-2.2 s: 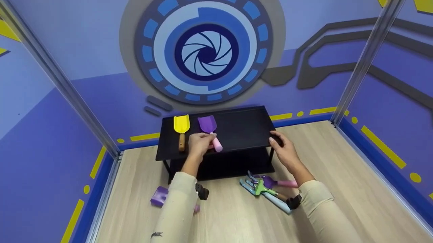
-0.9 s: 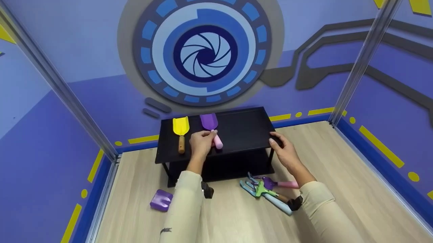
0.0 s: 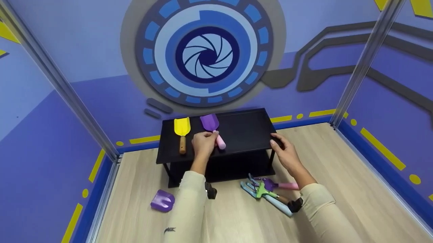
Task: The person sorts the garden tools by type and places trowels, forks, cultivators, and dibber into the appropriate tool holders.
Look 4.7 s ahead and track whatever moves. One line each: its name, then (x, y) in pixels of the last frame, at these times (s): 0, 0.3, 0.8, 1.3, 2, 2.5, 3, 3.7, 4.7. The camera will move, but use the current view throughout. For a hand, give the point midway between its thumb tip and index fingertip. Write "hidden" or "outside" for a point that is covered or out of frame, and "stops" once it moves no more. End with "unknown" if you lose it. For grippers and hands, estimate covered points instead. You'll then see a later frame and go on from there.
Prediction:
left hand: (220, 136) (220, 136) (221, 136) (221, 136) (221, 136) (219, 136) (219, 136) (221, 147) (196, 187)

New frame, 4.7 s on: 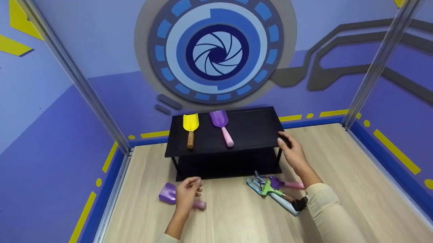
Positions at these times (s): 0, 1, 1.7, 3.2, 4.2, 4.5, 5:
purple trowel with pink handle: (175, 197) (182, 198) (182, 197) (178, 196) (169, 187) (169, 183) (165, 176)
left hand: (203, 182) (190, 203) (191, 201) (185, 198) (176, 190) (176, 187) (174, 180)

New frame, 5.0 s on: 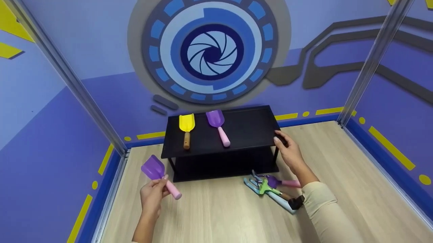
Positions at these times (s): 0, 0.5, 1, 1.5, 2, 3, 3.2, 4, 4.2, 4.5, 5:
purple trowel with pink handle: (162, 178) (167, 171) (180, 162) (196, 154) (213, 148) (234, 147) (237, 145) (249, 136) (249, 133) (250, 131) (249, 130)
left hand: (170, 181) (176, 174) (187, 166) (204, 158) (221, 152) (242, 152) (246, 150) (258, 143) (260, 140) (260, 138) (260, 136)

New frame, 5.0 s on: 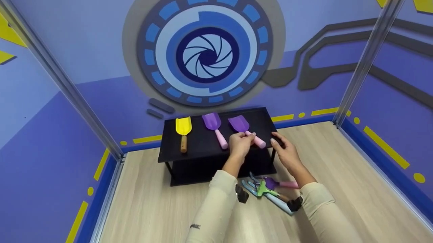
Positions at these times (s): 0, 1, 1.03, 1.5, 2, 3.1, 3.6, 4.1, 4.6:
left hand: (257, 137) (252, 131) (252, 131) (252, 130) (253, 129) (252, 129) (251, 129) (253, 129) (259, 134)

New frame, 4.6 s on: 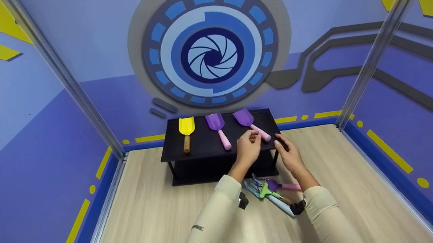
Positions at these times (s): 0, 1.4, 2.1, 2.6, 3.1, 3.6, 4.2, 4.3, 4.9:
left hand: (262, 136) (202, 182) (164, 165) (169, 156) stops
right hand: (278, 139) (297, 172) (301, 178) (305, 179) (303, 185) (299, 189) (302, 201) stops

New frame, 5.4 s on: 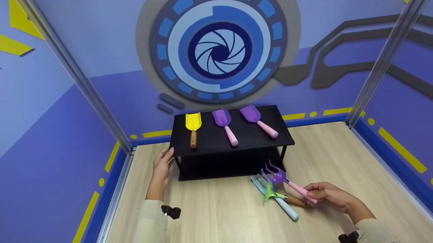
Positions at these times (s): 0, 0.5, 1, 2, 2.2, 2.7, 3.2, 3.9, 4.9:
purple cultivator with pink handle: (288, 182) (278, 173) (258, 174) (216, 179) (213, 177) (207, 175) (203, 172) (200, 168) (198, 163)
right hand: (306, 196) (292, 189) (271, 189) (226, 194) (222, 191) (213, 188) (209, 188) (206, 186) (202, 183)

